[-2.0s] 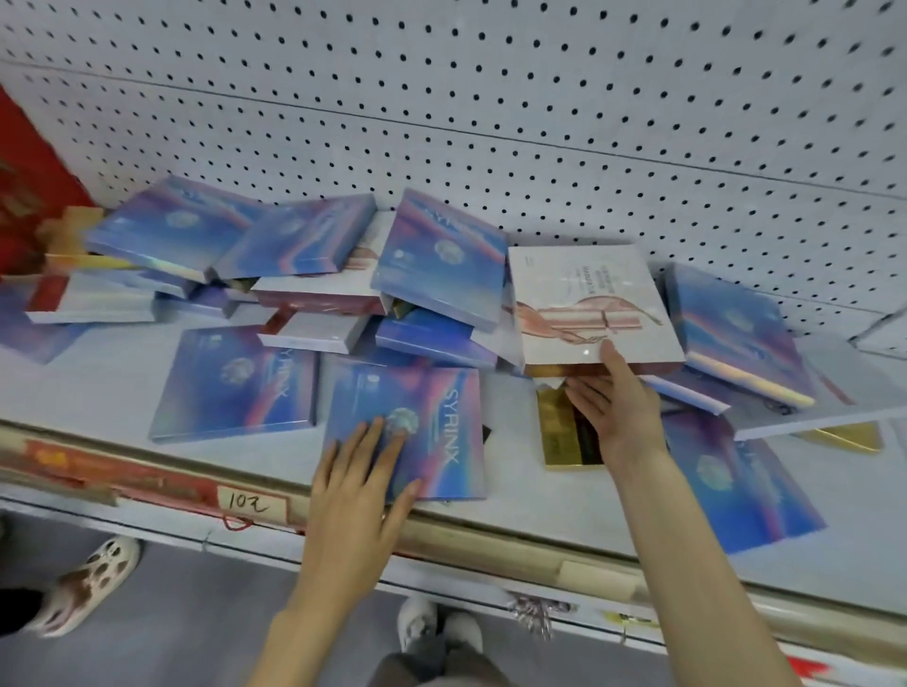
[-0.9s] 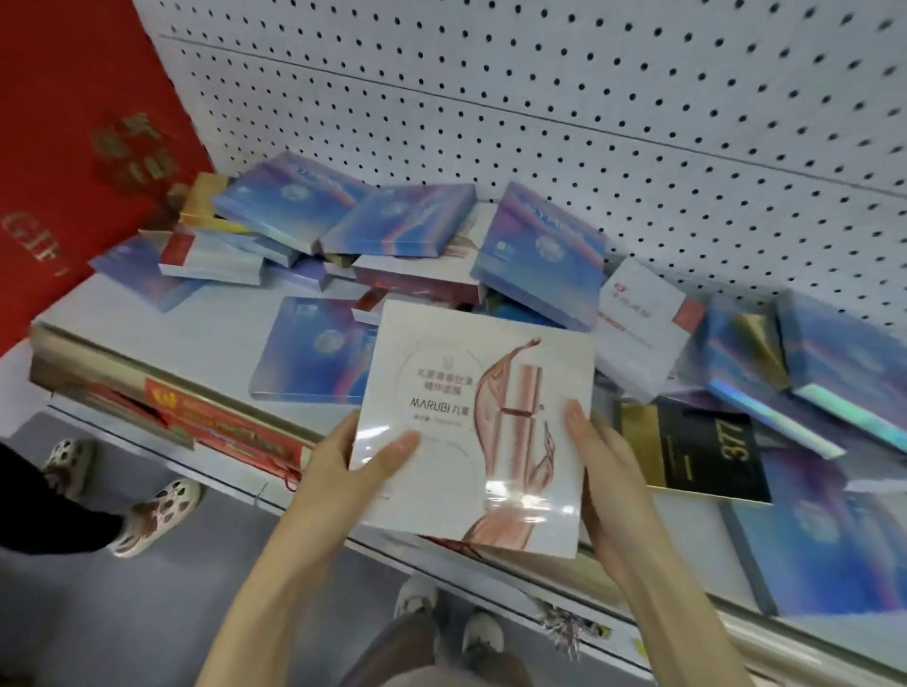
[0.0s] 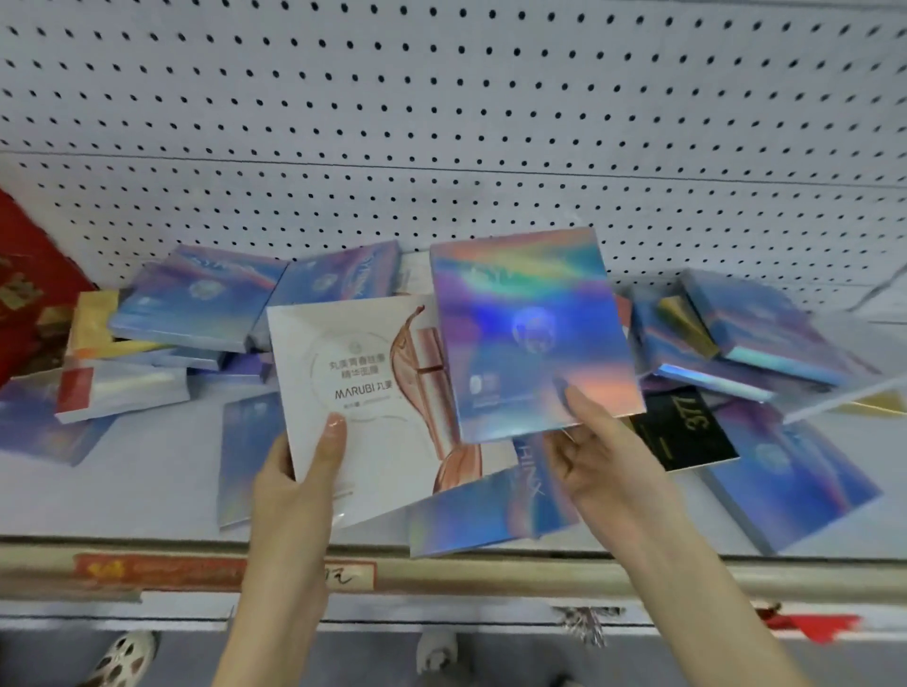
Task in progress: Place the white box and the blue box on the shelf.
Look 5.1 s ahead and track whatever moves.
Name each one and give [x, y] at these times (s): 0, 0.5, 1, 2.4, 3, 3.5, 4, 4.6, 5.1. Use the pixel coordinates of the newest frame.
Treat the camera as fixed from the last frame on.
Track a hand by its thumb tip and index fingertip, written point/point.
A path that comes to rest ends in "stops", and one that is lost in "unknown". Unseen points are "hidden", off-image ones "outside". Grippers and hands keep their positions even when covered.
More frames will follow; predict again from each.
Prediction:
white Marubi box with rose-gold picture: [371, 404] [845, 474] outside outside outside outside outside outside outside
blue holographic Syrinx box: [534, 333] outside outside outside outside outside outside outside outside
left hand: [334, 413]/[339, 411] outside/[905, 530] outside outside outside outside outside outside outside
right hand: [561, 395]/[555, 377] outside outside outside outside outside outside outside outside

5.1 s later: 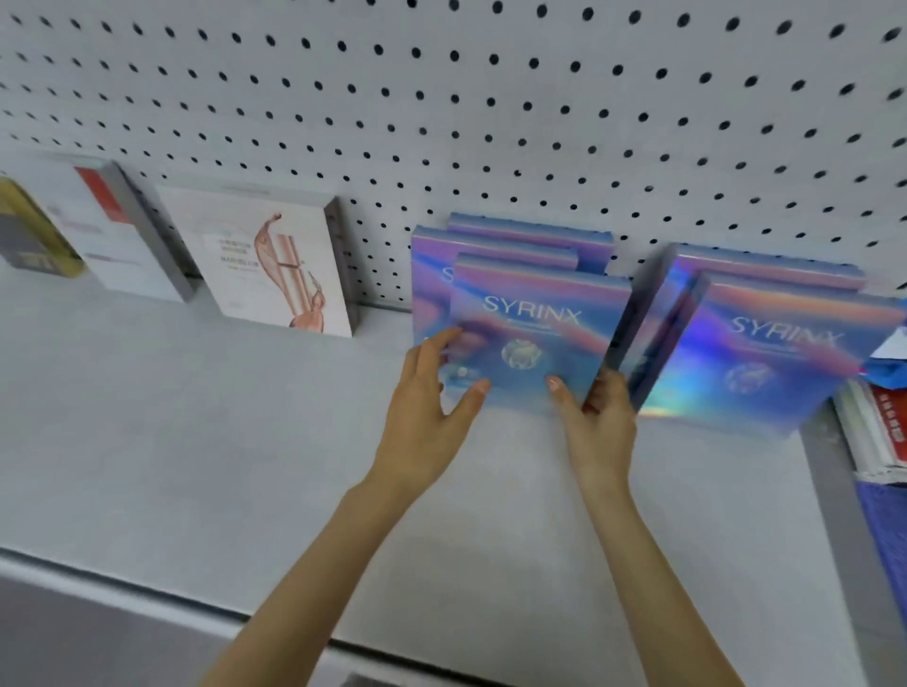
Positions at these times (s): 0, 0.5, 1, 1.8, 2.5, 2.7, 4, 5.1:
blue holographic Syrinx box: [531, 337] [564, 337] stops
left hand: [485, 379]/[459, 328] [345, 457]/[330, 406] outside outside outside outside outside outside
right hand: [551, 378]/[578, 366] [511, 428]/[548, 407] outside outside outside outside outside outside

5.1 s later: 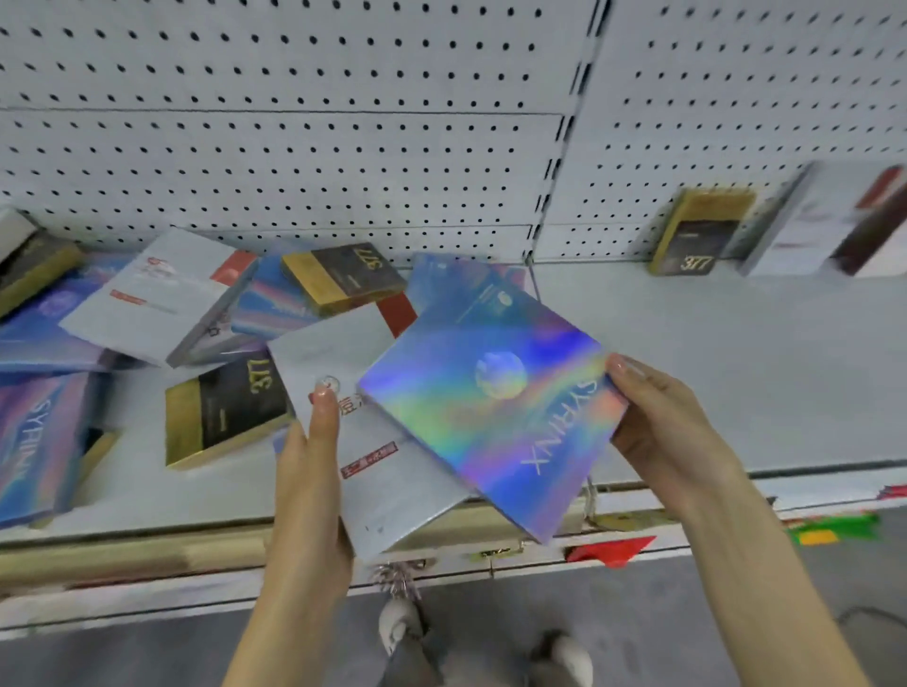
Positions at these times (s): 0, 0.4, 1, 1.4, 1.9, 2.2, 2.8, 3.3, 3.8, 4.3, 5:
white box with red corner label: [361, 425] [736, 509] outside outside [860, 317] [818, 233] [779, 228] [771, 235] stops
blue holographic Syrinx box: [496, 397] [859, 499] outside outside outside outside outside outside outside outside outside
left hand: [325, 389]/[350, 376] [768, 490]/[691, 456] outside outside/[898, 315] [865, 298]/[836, 297] [823, 239]/[807, 224] [782, 226]/[766, 218] [886, 246]/[860, 231] outside outside outside
right hand: [607, 364]/[573, 362] [895, 415]/[862, 420] outside outside outside outside outside outside outside outside outside

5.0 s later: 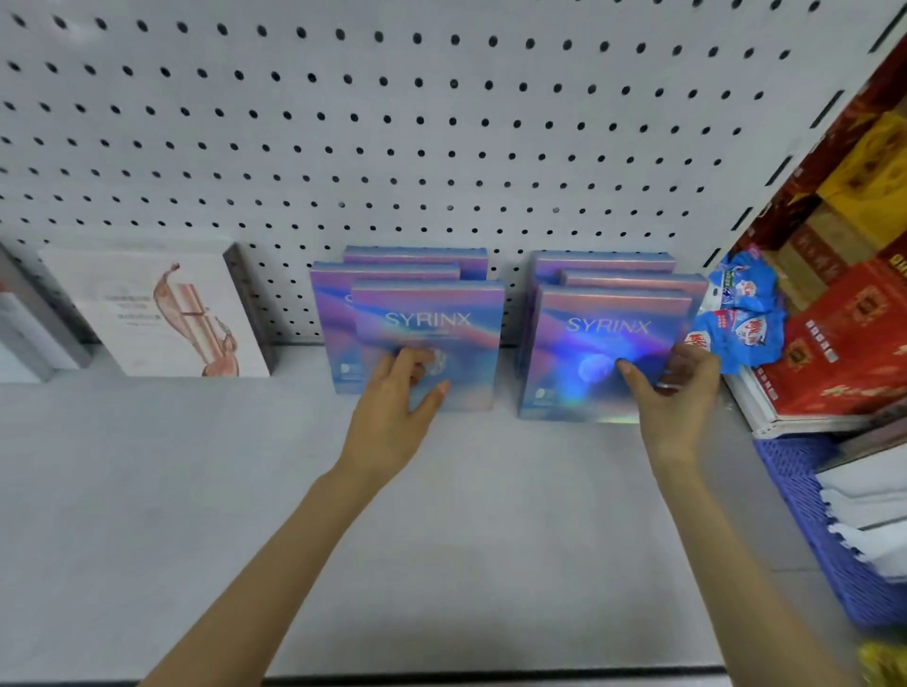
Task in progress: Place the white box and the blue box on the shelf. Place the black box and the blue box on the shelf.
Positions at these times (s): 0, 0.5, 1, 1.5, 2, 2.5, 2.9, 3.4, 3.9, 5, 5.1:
left hand: [441, 384]/[430, 362] [404, 411]/[393, 380] outside outside outside outside outside outside outside outside outside
right hand: [620, 361]/[671, 350] [617, 374]/[657, 376] [76, 611]/[108, 545] outside outside outside outside outside outside outside outside

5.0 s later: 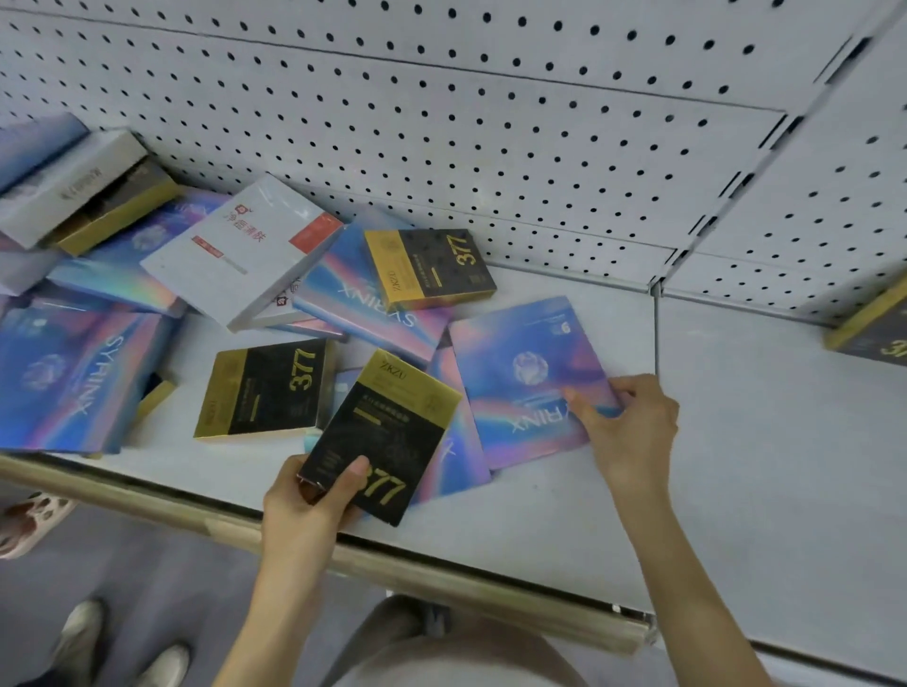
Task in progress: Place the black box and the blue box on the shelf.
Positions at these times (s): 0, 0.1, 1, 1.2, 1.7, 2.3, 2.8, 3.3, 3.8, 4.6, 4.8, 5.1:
black and gold 377 box: [380, 436] [380, 436] [409, 602] outside [683, 665] [852, 550] [774, 302] [756, 274] [744, 278] stops
blue holographic Syrinx box: [533, 380] [533, 381] [690, 657] outside outside outside [906, 431] [905, 428] [899, 422] outside outside outside
left hand: [362, 453]/[342, 451] [359, 455]/[344, 450] [320, 686]/[354, 629] outside outside [852, 585]/[812, 556] [755, 335]/[748, 322] [740, 300]/[719, 293] [818, 370]/[809, 362] outside outside outside
right hand: [563, 391]/[609, 384] [564, 393]/[601, 388] outside outside outside outside outside outside outside outside outside outside

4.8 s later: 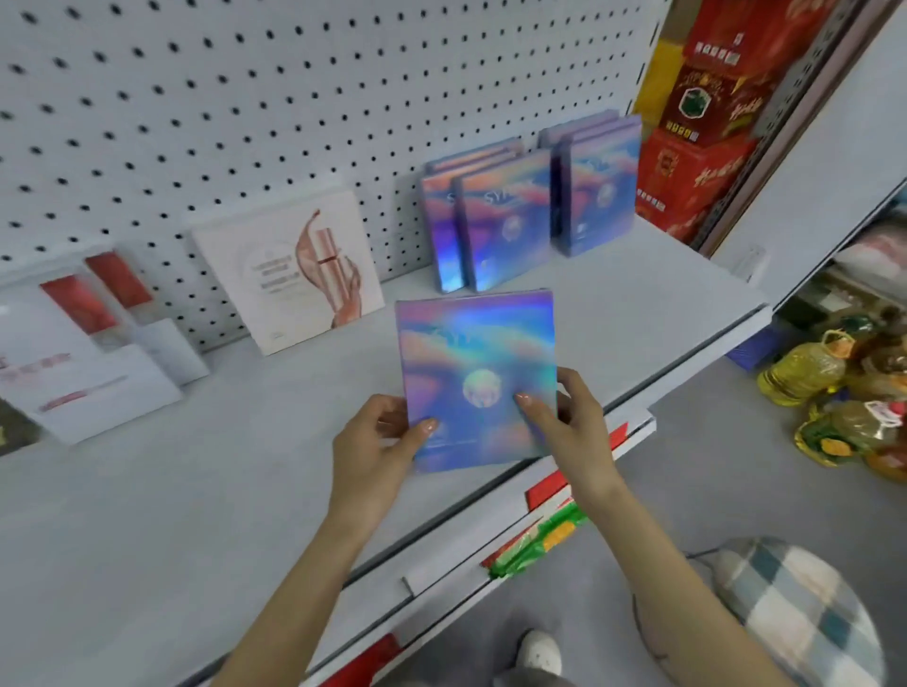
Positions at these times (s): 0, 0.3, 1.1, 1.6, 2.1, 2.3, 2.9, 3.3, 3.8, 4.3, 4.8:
blue holographic Syrinx box: [478, 380] [582, 346] [635, 235] [587, 225] [571, 218] [571, 218] [571, 218] hidden hidden hidden hidden
left hand: [433, 427]/[417, 420] [570, 376]/[561, 370] [618, 231]/[623, 218] [626, 215]/[616, 194] [667, 273]/[640, 255] [712, 337]/[683, 320] [739, 578]/[670, 569] outside outside outside unknown
right hand: [519, 397]/[528, 380] [649, 350]/[657, 335] [682, 218]/[694, 198] [645, 209]/[642, 199] [691, 244]/[681, 228] [723, 288]/[707, 260] [691, 479]/[651, 453] outside outside outside outside

